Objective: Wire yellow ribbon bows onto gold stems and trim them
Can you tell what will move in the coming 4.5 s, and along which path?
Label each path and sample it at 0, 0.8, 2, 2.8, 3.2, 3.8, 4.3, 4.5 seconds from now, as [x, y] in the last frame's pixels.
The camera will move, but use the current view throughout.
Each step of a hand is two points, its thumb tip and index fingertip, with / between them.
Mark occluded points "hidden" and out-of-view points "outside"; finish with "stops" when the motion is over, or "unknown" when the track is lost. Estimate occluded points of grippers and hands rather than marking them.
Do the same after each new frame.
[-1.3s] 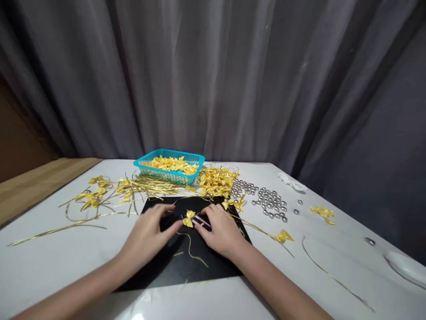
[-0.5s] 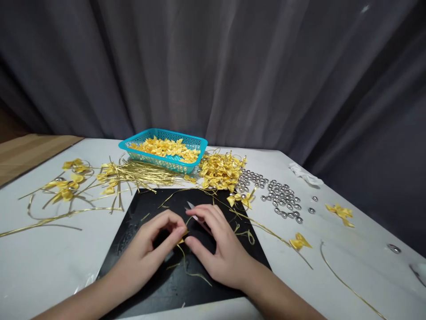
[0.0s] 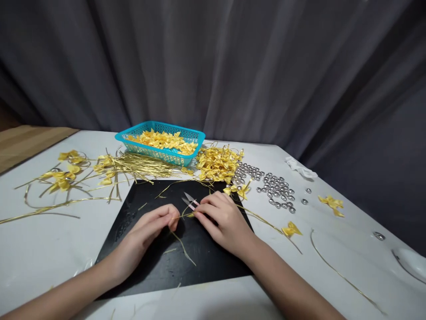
yellow ribbon bow with gold wire tie: [190, 215] [208, 203] [190, 231] [191, 222] [195, 224] [192, 229] stops
left hand: [175, 211]/[169, 227] [191, 236]/[156, 254] [181, 231]/[188, 230] [182, 227]/[182, 232] [185, 232]/[187, 235] stops
right hand: [197, 212]/[196, 215] [215, 206]/[205, 204] [185, 237]/[177, 236] [192, 219]/[191, 227] [193, 213]/[194, 228] [192, 217]/[197, 235] stops

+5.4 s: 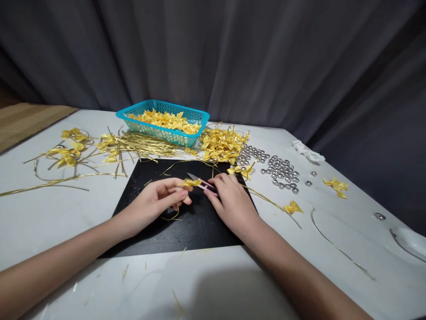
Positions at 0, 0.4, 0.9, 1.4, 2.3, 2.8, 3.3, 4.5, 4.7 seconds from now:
yellow ribbon bow with gold wire tie: [190, 184] [189, 180] [187, 181] [188, 180] [188, 188] [196, 200] [200, 202] [195, 205] [195, 203]
pink-handled thread snips: [203, 184] [213, 173] [220, 164] [207, 183] [214, 183] [211, 186] stops
left hand: [191, 191]/[192, 193] [188, 189]/[186, 184] [188, 193]/[189, 182] [190, 197]/[190, 179] [190, 197]/[189, 195] [194, 219]/[191, 215] [168, 176]/[166, 175] [194, 200]/[190, 213] [193, 199]/[192, 210]
right hand: [206, 190]/[207, 186] [219, 178]/[214, 173] [220, 168]/[219, 178] [209, 179]/[214, 196] [195, 188]/[206, 191] [190, 194]/[203, 201] [194, 193]/[211, 203] [187, 202]/[199, 204] [189, 197]/[196, 200]

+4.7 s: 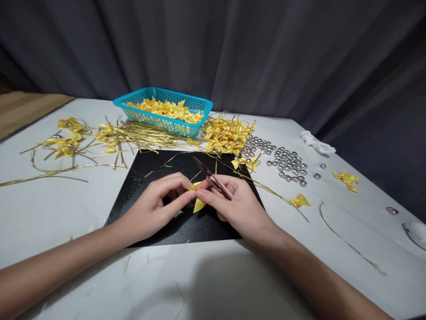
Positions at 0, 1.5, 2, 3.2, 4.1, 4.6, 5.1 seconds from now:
yellow ribbon bow with gold wire tie: [198, 196] [175, 180] [173, 179] [170, 181] [189, 202] [187, 192] [177, 182]
pink-handled thread snips: [214, 179] [199, 185] [198, 192] [198, 188] [202, 191] [202, 177] [195, 193]
left hand: [196, 191]/[194, 203] [171, 175]/[170, 189] [166, 174]/[169, 191] [161, 177]/[155, 196] [194, 195]/[194, 212] [188, 187]/[183, 206] [175, 179]/[168, 199]
right hand: [191, 189]/[199, 193] [202, 176]/[214, 210] [196, 182]/[208, 217] [198, 179]/[212, 212] [181, 210]/[201, 216] [198, 177]/[203, 200] [191, 186]/[209, 214]

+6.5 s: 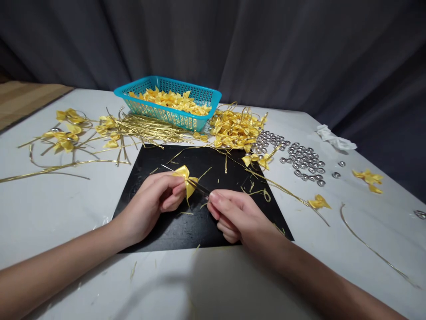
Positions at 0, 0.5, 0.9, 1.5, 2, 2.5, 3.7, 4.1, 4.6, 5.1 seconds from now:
yellow ribbon bow with gold wire tie: [187, 180] [188, 180] [189, 178] [187, 178] [185, 177] [186, 177] [188, 181] [204, 202] [205, 206] [203, 207]
pink-handled thread snips: [206, 193] [206, 193] [205, 193] [207, 193] [206, 196] [206, 195] [226, 174] [222, 185] [218, 188] [217, 188]
left hand: [186, 177]/[170, 199] [189, 178]/[168, 194] [191, 177]/[170, 196] [188, 178]/[169, 201] [185, 181]/[167, 207] [184, 182]/[165, 207] [186, 184]/[163, 206] [202, 199]/[185, 220] [206, 202]/[203, 220] [204, 204]/[195, 218]
right hand: [205, 189]/[220, 218] [205, 189]/[220, 218] [206, 189]/[219, 217] [206, 189]/[219, 218] [207, 189]/[219, 220] [207, 189]/[221, 217] [217, 183]/[235, 202] [199, 204]/[214, 212] [200, 201]/[209, 218] [203, 195]/[219, 212]

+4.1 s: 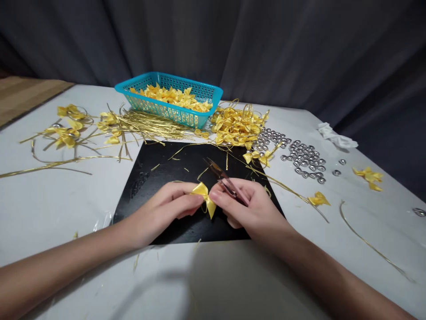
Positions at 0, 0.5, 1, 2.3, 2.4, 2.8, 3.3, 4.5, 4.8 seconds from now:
yellow ribbon bow with gold wire tie: [206, 197] [208, 201] [205, 202] [199, 196] [199, 196] [199, 196] [196, 187] [192, 180] [193, 180]
pink-handled thread snips: [224, 180] [221, 183] [220, 183] [224, 199] [224, 199] [224, 198] [219, 194] [215, 196] [214, 195]
left hand: [205, 194]/[187, 215] [208, 197]/[205, 214] [206, 200]/[197, 213] [199, 195]/[190, 207] [200, 195]/[190, 208] [202, 195]/[188, 207] [199, 186]/[192, 197] [192, 182]/[176, 193] [193, 181]/[186, 191]
right hand: [202, 199]/[216, 207] [202, 196]/[211, 212] [206, 189]/[221, 206] [221, 193]/[256, 218] [220, 192]/[255, 217] [221, 191]/[256, 216] [217, 181]/[246, 214] [213, 177]/[232, 216] [212, 181]/[229, 215]

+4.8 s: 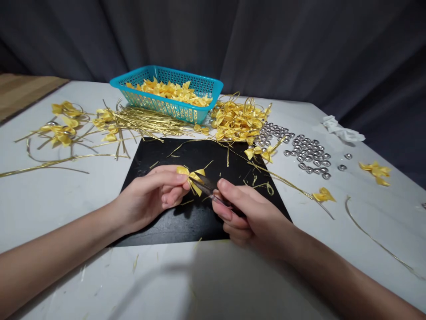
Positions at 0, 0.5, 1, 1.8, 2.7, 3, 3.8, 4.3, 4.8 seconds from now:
yellow ribbon bow with gold wire tie: [192, 178] [193, 180] [204, 203] [192, 191] [192, 190] [193, 188] [211, 193] [208, 196] [213, 193]
pink-handled thread snips: [214, 193] [214, 192] [209, 202] [218, 194] [219, 198] [218, 197] [226, 183] [216, 176] [216, 176]
left hand: [191, 179]/[184, 190] [194, 182]/[188, 192] [203, 204]/[199, 212] [196, 192]/[185, 200] [196, 191]/[182, 199] [194, 190]/[184, 201] [207, 200]/[203, 207] [212, 199]/[200, 208] [212, 199]/[197, 207]
right hand: [211, 178]/[229, 214] [209, 180]/[233, 214] [205, 191]/[235, 220] [212, 182]/[242, 215] [215, 182]/[244, 213] [215, 180]/[242, 213] [220, 185]/[229, 190] [207, 193]/[210, 199] [213, 176]/[221, 186]

